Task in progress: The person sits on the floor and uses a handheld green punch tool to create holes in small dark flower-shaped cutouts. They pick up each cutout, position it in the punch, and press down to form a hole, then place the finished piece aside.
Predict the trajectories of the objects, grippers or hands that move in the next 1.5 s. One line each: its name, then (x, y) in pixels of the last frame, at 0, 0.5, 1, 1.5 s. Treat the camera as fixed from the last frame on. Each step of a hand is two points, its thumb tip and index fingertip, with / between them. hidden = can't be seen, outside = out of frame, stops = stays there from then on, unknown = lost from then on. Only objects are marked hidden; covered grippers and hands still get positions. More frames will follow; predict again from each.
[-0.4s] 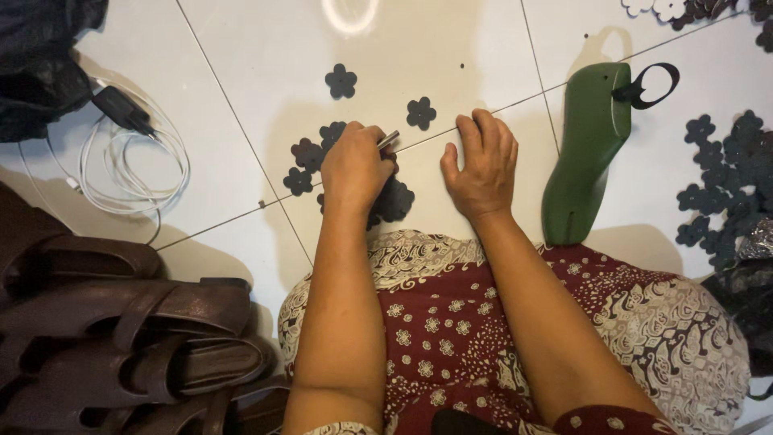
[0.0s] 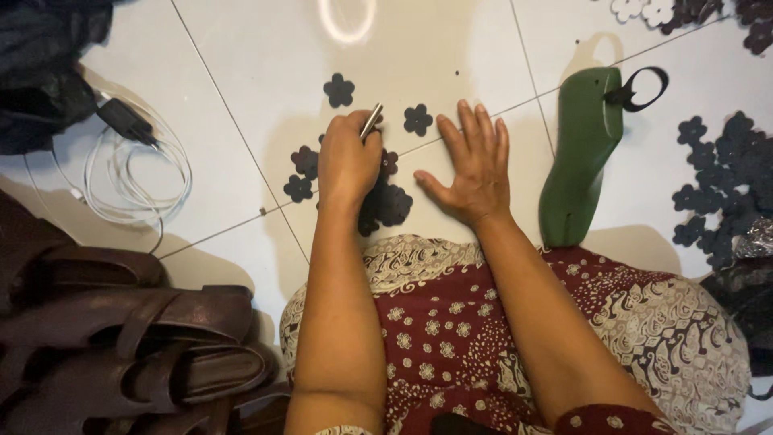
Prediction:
metal hole punch rod: (371, 121) (359, 109) (350, 94) (405, 108)
dark brown flower cutout: hidden (375, 115) (373, 92) (428, 105)
black flower cutout: (417, 120) (417, 120) (417, 120) (420, 161)
left hand: (374, 133)/(374, 120) (370, 114)/(366, 105) (366, 89)/(360, 89) (421, 106)/(410, 100)
right hand: (417, 173)/(444, 116) (409, 177)/(432, 114) (428, 142)/(450, 95) (429, 177)/(430, 147)

